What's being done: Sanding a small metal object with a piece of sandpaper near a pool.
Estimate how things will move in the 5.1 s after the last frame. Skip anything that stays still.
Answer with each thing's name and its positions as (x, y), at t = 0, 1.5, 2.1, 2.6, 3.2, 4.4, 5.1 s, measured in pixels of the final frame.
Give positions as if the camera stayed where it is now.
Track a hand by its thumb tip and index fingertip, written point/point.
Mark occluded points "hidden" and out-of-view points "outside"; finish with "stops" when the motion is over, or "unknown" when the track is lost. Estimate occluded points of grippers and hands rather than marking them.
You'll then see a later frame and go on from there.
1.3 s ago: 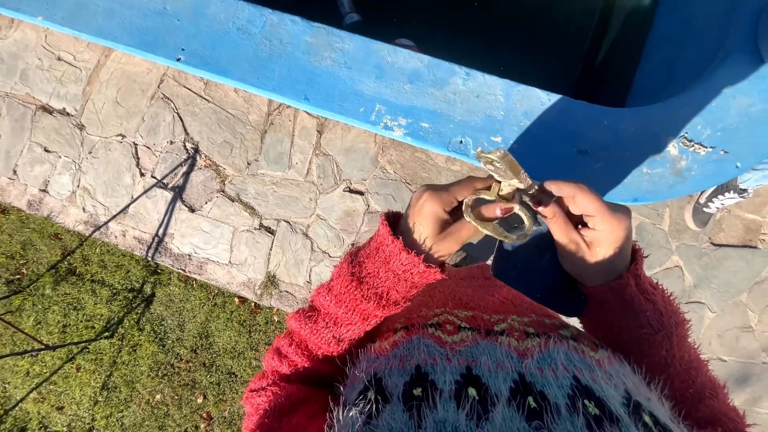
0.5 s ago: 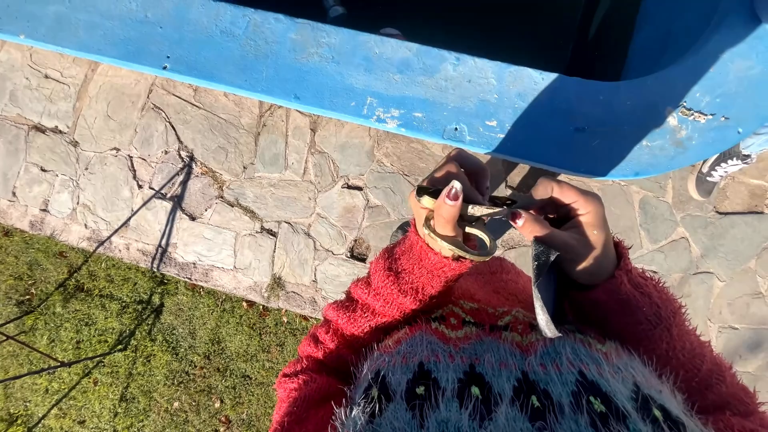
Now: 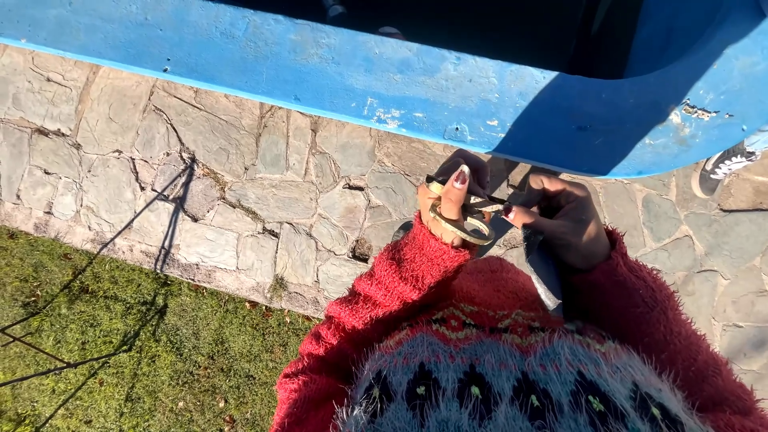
brass latch with ring handle: (463, 209) (475, 205) (488, 205) (484, 201) (485, 183) (495, 175) (512, 193)
dark piece of sandpaper: (541, 266) (542, 262) (543, 263) (547, 265) (547, 279) (553, 251) (583, 263)
left hand: (461, 173)/(483, 180) (487, 177)/(484, 187) (497, 183)/(497, 187) (490, 179)/(494, 185) (461, 144)/(494, 168) (491, 212)/(502, 157) (480, 187)/(507, 164)
right hand: (519, 216)/(524, 190) (508, 212)/(526, 212) (513, 207)/(518, 210) (510, 207)/(519, 215) (511, 229)/(511, 211) (542, 186)/(542, 174) (563, 187)/(553, 165)

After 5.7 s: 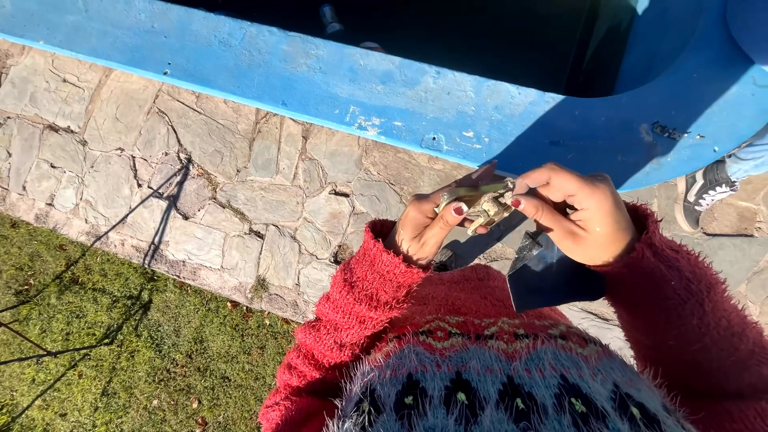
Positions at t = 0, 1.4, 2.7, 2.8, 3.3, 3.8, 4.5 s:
brass latch with ring handle: (484, 204) (494, 220) (487, 229) (486, 229) (477, 228) (479, 219) (476, 221)
dark piece of sandpaper: (548, 276) (565, 295) (532, 302) (527, 301) (504, 299) (494, 296) (489, 297)
left hand: (465, 208)/(486, 176) (452, 225)/(485, 191) (467, 269)/(496, 221) (468, 272)/(497, 210) (464, 286)/(488, 202) (464, 270)/(485, 192) (457, 261)/(483, 196)
right hand: (520, 201)/(519, 190) (542, 232)/(539, 215) (525, 239)/(521, 219) (522, 239)/(519, 219) (505, 241)/(506, 218) (502, 238)/(507, 217) (494, 240)/(499, 221)

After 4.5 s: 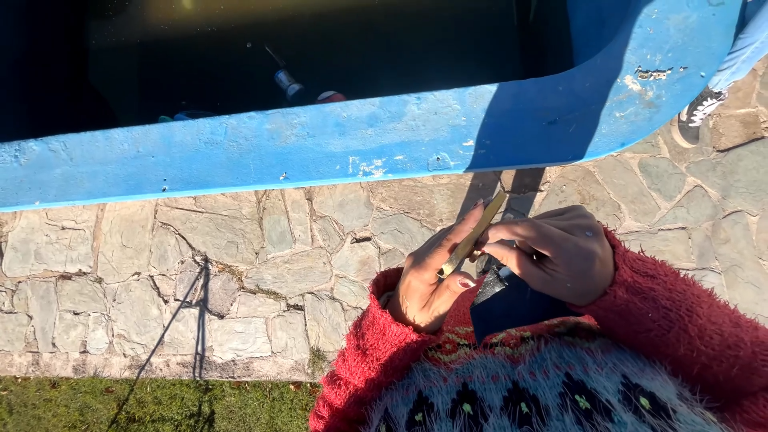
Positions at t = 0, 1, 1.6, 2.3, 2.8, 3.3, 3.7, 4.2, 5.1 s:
brass latch with ring handle: (473, 236) (469, 236) (469, 241) (474, 250) (462, 267) (461, 263) (409, 202) (441, 214) (476, 237)
dark piece of sandpaper: (511, 304) (505, 295) (497, 283) (559, 300) (550, 310) (530, 307) (576, 285) (557, 232) (562, 252)
left hand: (467, 281)/(473, 210) (462, 272)/(471, 218) (460, 259)/(466, 216) (431, 292)/(460, 241) (442, 294)/(471, 256) (450, 273)/(471, 242) (364, 216)/(397, 186) (414, 225)/(432, 202) (451, 214)/(509, 223)
right hand: (497, 247)/(495, 229) (497, 252)/(486, 236) (495, 244)/(479, 230) (532, 234)/(531, 210) (507, 257)/(509, 248) (496, 257)/(483, 241) (547, 230)/(538, 205) (549, 165)/(534, 179) (514, 191)/(502, 186)

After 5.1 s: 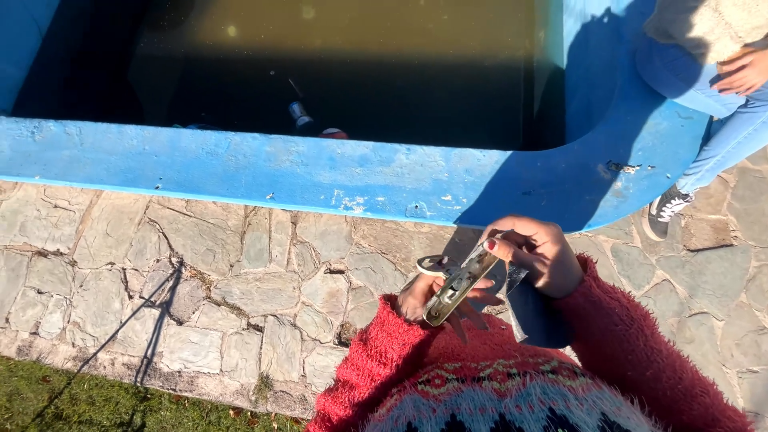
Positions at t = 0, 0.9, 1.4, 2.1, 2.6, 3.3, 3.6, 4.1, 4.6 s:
brass latch with ring handle: (456, 283) (448, 299) (418, 320) (369, 357) (390, 343) (468, 265) (478, 250) (465, 234) (451, 239)
dark piece of sandpaper: (533, 310) (503, 292) (488, 303) (443, 397) (438, 371) (519, 275) (523, 242) (512, 237) (492, 237)
left hand: (436, 257)/(489, 275) (426, 325)/(474, 275) (393, 300)/(430, 293) (372, 351)/(375, 339) (402, 348)/(399, 331) (470, 268)/(480, 262) (483, 254)/(479, 243) (465, 234)/(471, 227) (450, 237)/(461, 225)
right hand: (496, 246)/(487, 239) (506, 238)/(497, 229) (484, 266)/(473, 262) (416, 364)/(411, 362) (423, 337)/(419, 334) (493, 276)/(484, 267) (500, 228)/(505, 230) (498, 217)/(501, 233) (469, 219)/(482, 235)

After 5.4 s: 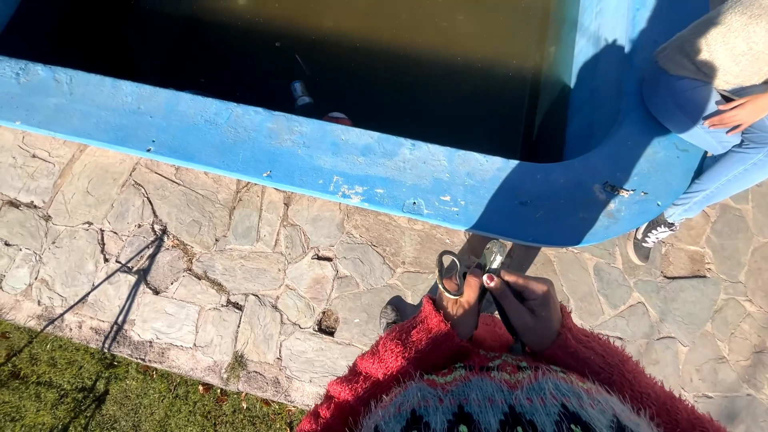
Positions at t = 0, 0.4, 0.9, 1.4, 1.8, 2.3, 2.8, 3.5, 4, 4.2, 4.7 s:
brass latch with ring handle: (475, 266) (474, 268) (469, 269) (484, 277) (484, 272) (489, 271) (492, 271) (487, 264) (495, 266) (485, 261) (482, 236)
dark piece of sandpaper: (506, 317) (512, 298) (499, 295) (513, 298) (514, 300) (511, 310) (508, 316) (529, 289) (533, 289) (527, 286) (502, 305)
left hand: (478, 263)/(483, 232) (471, 265)/(477, 248) (468, 267)/(480, 255) (465, 267)/(482, 260) (488, 293)/(486, 274) (495, 295)/(496, 263) (499, 304)/(503, 263) (492, 264)/(492, 232) (491, 262)/(494, 224) (489, 256)/(494, 225) (483, 221)/(514, 218)
right hand: (498, 273)/(496, 285) (501, 267)/(495, 281) (494, 263)/(491, 280) (504, 265)/(502, 281) (514, 263)/(513, 280) (516, 261)/(519, 285) (516, 267)/(519, 289) (516, 246)/(522, 267) (515, 258)/(525, 281) (513, 249)/(515, 265) (493, 264)/(485, 266)

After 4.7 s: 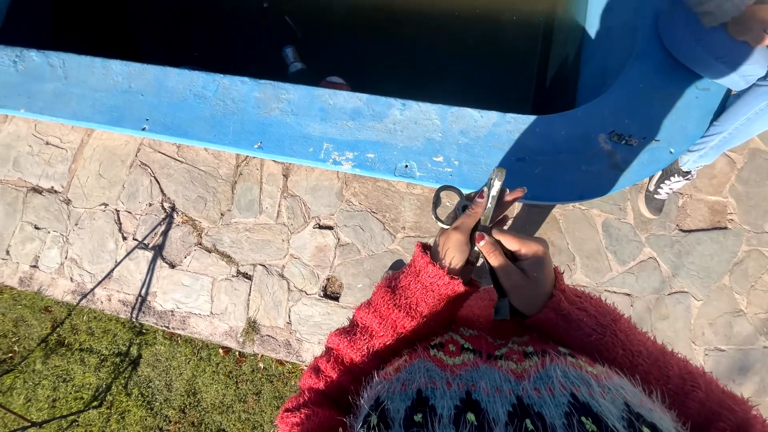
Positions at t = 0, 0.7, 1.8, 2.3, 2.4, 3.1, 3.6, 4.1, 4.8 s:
brass latch with ring handle: (480, 210) (468, 209) (490, 208) (491, 236) (487, 243) (489, 225) (453, 236) (424, 246) (416, 250)
dark piece of sandpaper: (498, 281) (490, 270) (516, 284) (554, 203) (592, 185) (531, 233) (505, 246) (444, 238) (476, 232)
left hand: (480, 194)/(515, 190) (476, 190)/(497, 190) (495, 201)/(525, 197) (494, 214)/(531, 209) (484, 217)/(529, 220) (464, 233)/(466, 202) (440, 225)/(465, 253) (412, 232)/(433, 248) (413, 263)/(435, 277)
right hand: (488, 239)/(482, 241) (481, 236)/(476, 248) (501, 245)/(493, 249) (557, 160)/(548, 178) (587, 146)/(572, 172) (507, 195)/(501, 204) (496, 204)/(491, 211) (432, 221)/(439, 228) (464, 195)/(463, 194)

